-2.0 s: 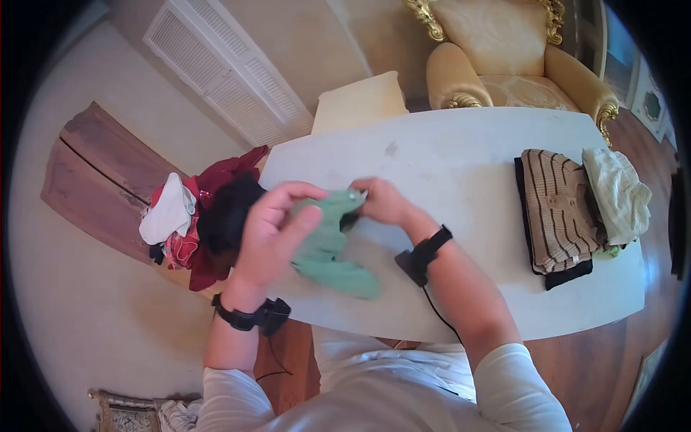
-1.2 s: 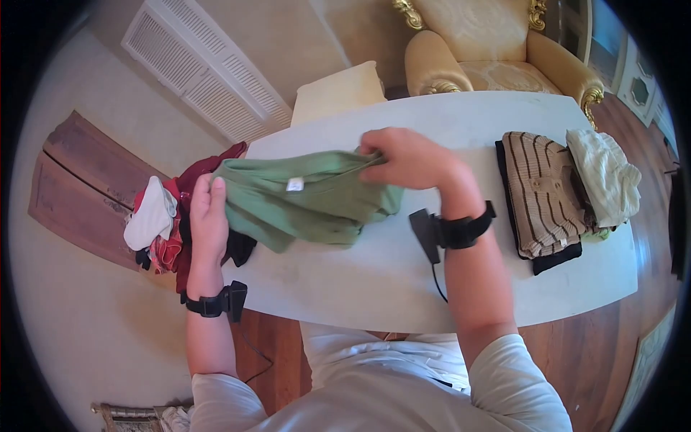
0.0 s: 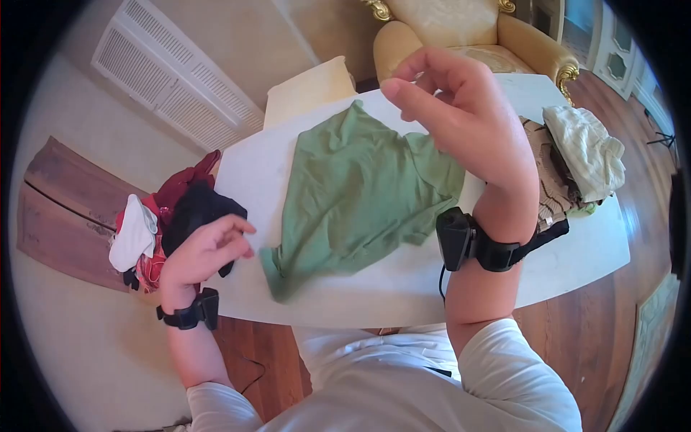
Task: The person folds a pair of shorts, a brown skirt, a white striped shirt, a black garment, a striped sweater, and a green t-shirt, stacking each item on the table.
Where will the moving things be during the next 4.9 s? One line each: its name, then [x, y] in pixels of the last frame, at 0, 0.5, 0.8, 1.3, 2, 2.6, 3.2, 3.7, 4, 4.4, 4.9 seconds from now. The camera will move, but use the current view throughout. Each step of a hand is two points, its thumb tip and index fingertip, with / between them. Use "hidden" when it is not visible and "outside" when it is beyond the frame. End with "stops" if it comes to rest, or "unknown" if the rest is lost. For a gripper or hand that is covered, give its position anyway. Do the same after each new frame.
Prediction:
green t-shirt: [356, 200] [356, 200] [351, 210] [355, 200] [349, 196] [301, 219] [312, 230] [324, 224] [330, 222] [326, 213] [323, 218]
left hand: [244, 237]/[250, 233] [305, 234]/[295, 216] [290, 218]/[290, 221] [290, 200]/[304, 200] [249, 196]/[245, 191] [299, 262]/[278, 232] [280, 197]/[285, 200] [302, 181]/[314, 183] [305, 179]/[318, 178] [238, 200]/[233, 198] [302, 230]/[278, 193]
right hand: [391, 95]/[406, 95] [354, 150]/[356, 126] [336, 175]/[336, 152] [350, 148]/[355, 142] [353, 152]/[354, 146] [348, 162]/[352, 152] [340, 178]/[341, 167] [342, 176]/[343, 167] [342, 174]/[342, 165] [343, 174]/[343, 165] [340, 170]/[340, 159]

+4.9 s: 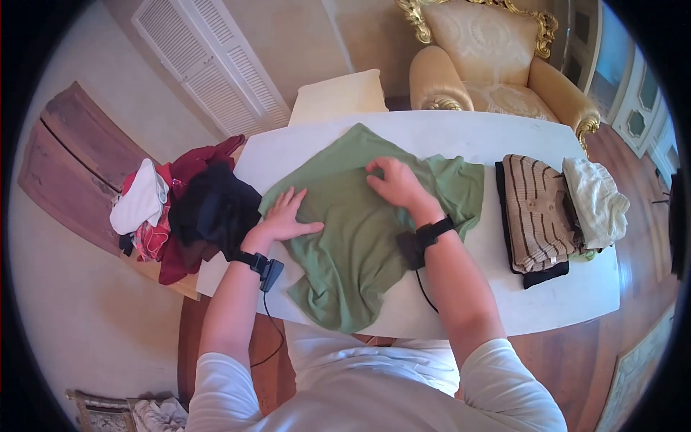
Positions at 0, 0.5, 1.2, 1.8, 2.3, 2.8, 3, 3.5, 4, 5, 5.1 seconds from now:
green t-shirt: [362, 221] [357, 212] [350, 193] [346, 205] [329, 210] [333, 236] [335, 235] [362, 244] [365, 230] [342, 245] [341, 248]
left hand: [321, 231]/[302, 190] [326, 220]/[307, 176] [321, 191]/[298, 172] [297, 208]/[279, 194] [299, 223]/[277, 205] [317, 288]/[289, 251] [305, 284]/[277, 249] [315, 262]/[298, 222] [324, 238]/[306, 200] [283, 324]/[277, 310] [281, 323]/[277, 313]
right hand: [371, 179]/[372, 170] [392, 189]/[395, 169] [366, 224]/[368, 186] [389, 220]/[374, 186] [378, 302]/[353, 286] [416, 319]/[418, 307] [416, 301]/[411, 275] [427, 257]/[420, 208] [436, 284]/[410, 219] [433, 344]/[430, 336] [433, 344]/[431, 336]

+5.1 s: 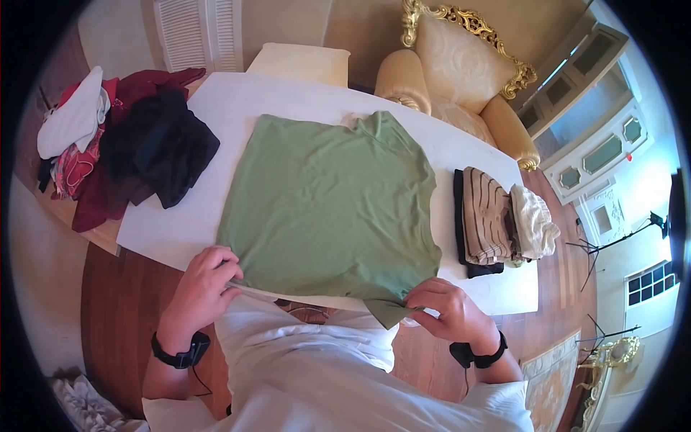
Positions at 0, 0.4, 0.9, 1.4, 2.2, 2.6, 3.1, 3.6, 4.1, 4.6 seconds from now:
green t-shirt: [329, 211] [333, 206] [337, 192] [337, 192] [339, 202] [337, 202] [333, 202] [330, 205] [330, 201] [333, 217]
left hand: [236, 291]/[235, 279] [228, 245]/[226, 243] [239, 208]/[239, 191] [238, 207]/[234, 181] [229, 203]/[228, 175] [250, 229]/[246, 200] [264, 152]/[262, 135] [270, 130]/[274, 122] [257, 132]/[264, 125] [242, 174]/[250, 170]
right hand: [413, 316]/[413, 307] [428, 275]/[424, 271] [422, 236]/[428, 214] [426, 251]/[435, 215] [434, 276]/[432, 228] [421, 285]/[425, 269] [408, 171]/[408, 158] [398, 144]/[408, 135] [420, 160]/[422, 143] [413, 225]/[407, 211]

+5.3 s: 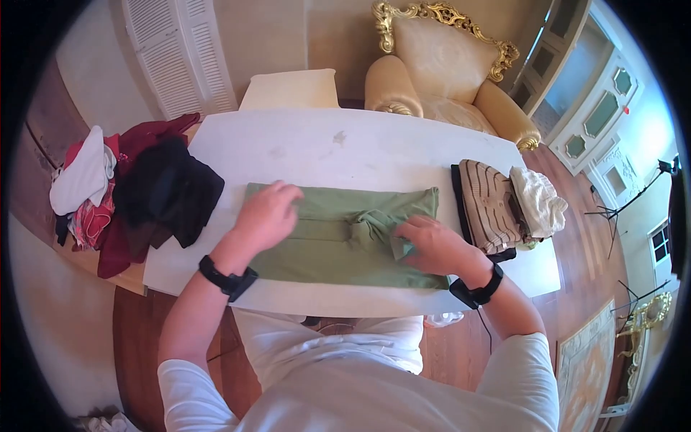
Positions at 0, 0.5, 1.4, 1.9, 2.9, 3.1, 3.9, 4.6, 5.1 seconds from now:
green t-shirt: [343, 235] [348, 239] [345, 232] [342, 231] [339, 230] [339, 230] [340, 229] [331, 229] [328, 230]
left hand: [290, 208]/[295, 201] [359, 202]/[360, 199] unknown
right hand: [413, 253]/[402, 238] [426, 240]/[425, 226] [435, 186]/[433, 178] [433, 190]/[434, 187] [427, 187]/[431, 183] [430, 185]/[433, 182] [433, 207]/[431, 192] [437, 255]/[439, 232] [368, 229]/[361, 203]

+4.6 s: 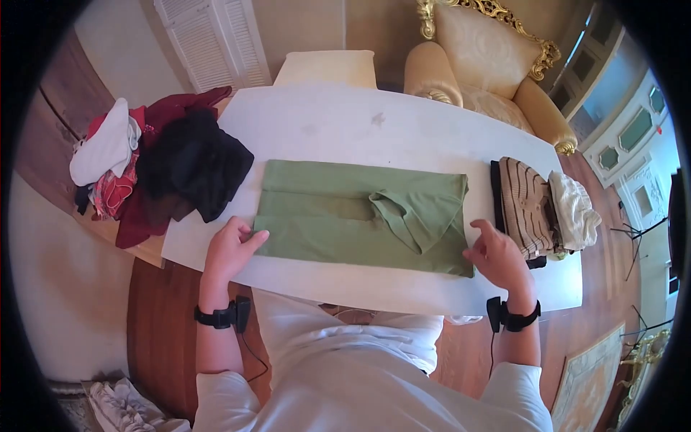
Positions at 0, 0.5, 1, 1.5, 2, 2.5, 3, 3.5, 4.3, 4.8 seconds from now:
green t-shirt: [364, 215] [360, 215] [370, 214] [375, 217] [383, 214] [386, 216] [382, 216] [390, 217] [379, 219] [372, 219]
left hand: [265, 236]/[245, 233] [257, 217]/[247, 218] [276, 186]/[283, 179] [277, 187]/[280, 184] [269, 171]/[273, 166] [292, 189]/[290, 177] [421, 234]/[428, 220] [436, 209]/[436, 205] [398, 206]/[391, 186] [426, 244]/[427, 205]
right hand: [471, 254]/[475, 231] [406, 220]/[401, 192] [403, 192]/[404, 183] [383, 199]/[384, 188] [406, 178]/[401, 166] [441, 169]/[441, 163] [466, 174]/[455, 163] [470, 174]/[462, 170] [465, 176]/[464, 177] [463, 178]/[459, 173]

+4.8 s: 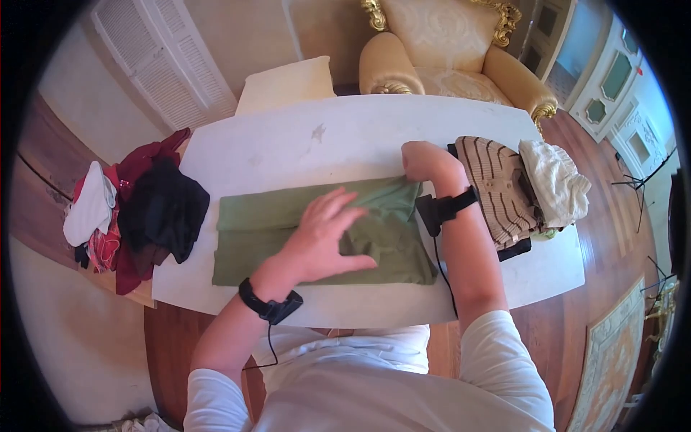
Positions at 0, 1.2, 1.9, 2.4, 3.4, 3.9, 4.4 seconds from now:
green t-shirt: [324, 234] [322, 233] [320, 232] [321, 237] [321, 237] [315, 236] [310, 236]
left hand: [367, 256]/[362, 215] [375, 250]/[375, 244] [374, 253]/[374, 248] [311, 227]/[305, 204] [224, 241]/[209, 254] [223, 221]/[213, 231] [209, 218]/[207, 224]
right hand: [415, 171]/[411, 166] [414, 170]/[410, 166] [411, 171]/[406, 168] [389, 172]/[387, 160] [363, 222]/[360, 204] [350, 243]/[336, 226] [351, 241]/[335, 226]

